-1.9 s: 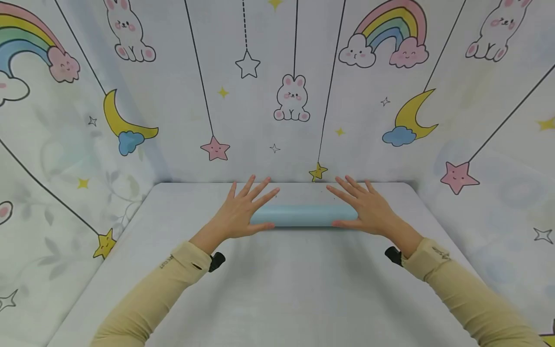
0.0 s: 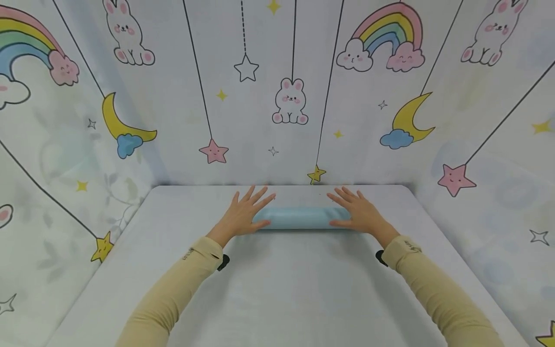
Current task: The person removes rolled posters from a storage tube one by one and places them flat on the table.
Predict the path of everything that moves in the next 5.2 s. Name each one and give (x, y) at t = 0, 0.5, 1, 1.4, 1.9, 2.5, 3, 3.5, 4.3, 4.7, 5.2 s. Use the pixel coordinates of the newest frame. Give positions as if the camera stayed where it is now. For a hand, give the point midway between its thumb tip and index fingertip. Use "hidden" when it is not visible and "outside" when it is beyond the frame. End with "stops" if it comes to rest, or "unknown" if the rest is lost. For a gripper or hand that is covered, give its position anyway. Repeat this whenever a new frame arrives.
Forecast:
light blue storage tube: (299, 219) (299, 219) (299, 219) (299, 219) (299, 219) (299, 219) (300, 220) (300, 221) (303, 227) (305, 229) (308, 235)

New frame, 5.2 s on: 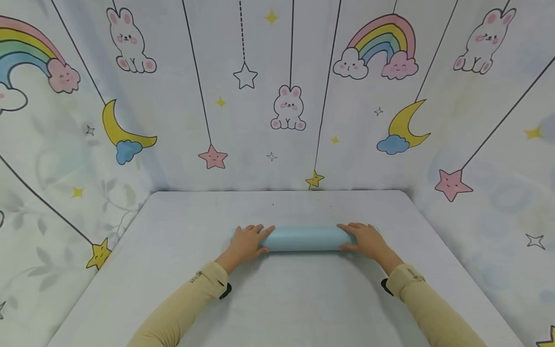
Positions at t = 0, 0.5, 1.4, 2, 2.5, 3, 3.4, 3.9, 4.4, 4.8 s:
light blue storage tube: (306, 239) (308, 242) (310, 247) stops
right hand: (342, 239) (344, 243) (348, 247) stops

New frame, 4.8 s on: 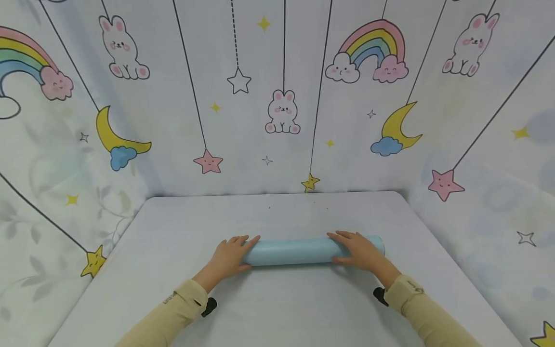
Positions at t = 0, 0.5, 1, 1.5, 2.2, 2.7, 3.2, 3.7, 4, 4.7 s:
left hand: (256, 254) (256, 254) (256, 254) (256, 255) (256, 255) (251, 253) (238, 245) (233, 252) stops
right hand: (332, 249) (321, 250) (303, 251) (292, 253) stops

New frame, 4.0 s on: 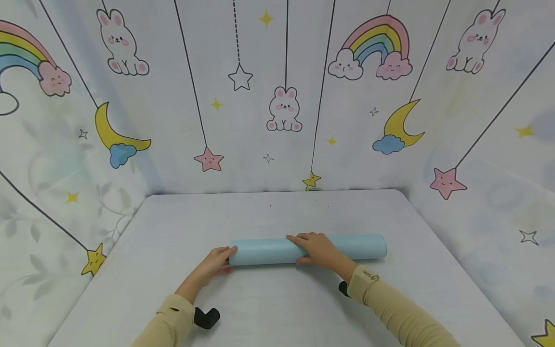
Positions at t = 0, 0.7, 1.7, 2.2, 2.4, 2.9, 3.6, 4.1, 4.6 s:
light blue storage tube: (309, 250) (311, 249) (327, 250) (336, 249) (338, 249) (347, 249) (357, 250) stops
rolled white poster: hidden (230, 254) (238, 254) (241, 254) (242, 253) (244, 252) (250, 251) stops
left hand: (236, 250) (234, 248) (230, 251) (226, 250) (224, 249) (219, 248) (216, 247) (215, 247) (238, 242)
right hand: (294, 252) (296, 251) (312, 252) (320, 252) (323, 252) (331, 252) (342, 252) stops

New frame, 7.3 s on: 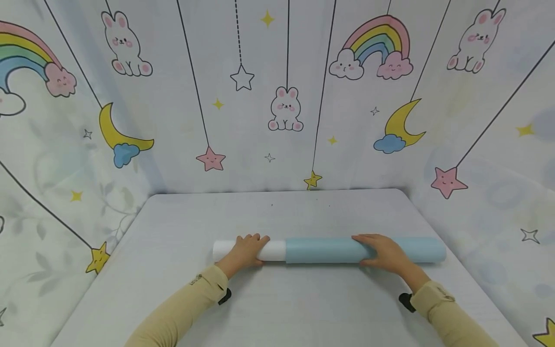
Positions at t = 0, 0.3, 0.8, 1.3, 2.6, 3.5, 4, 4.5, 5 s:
light blue storage tube: (366, 250) (375, 251) (384, 250) (384, 244) (386, 228) (391, 221) stops
right hand: (359, 252) (368, 253) (377, 251) (376, 245) (384, 224) (388, 217) (387, 217) (367, 219) (338, 230)

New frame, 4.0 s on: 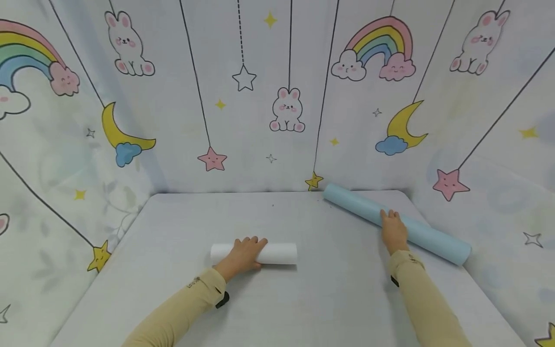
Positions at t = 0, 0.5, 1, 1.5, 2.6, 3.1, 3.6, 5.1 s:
rolled white poster: (254, 254) (254, 254) (254, 254) (261, 256) (279, 259) (281, 259) (287, 259) (286, 262)
left hand: (265, 256) (266, 257) (266, 257) (274, 259) (290, 262) (289, 262) (280, 263) (276, 271)
right hand: (388, 218) (368, 220) (339, 231) (317, 240) (302, 260) (306, 260) (310, 261) (314, 253)

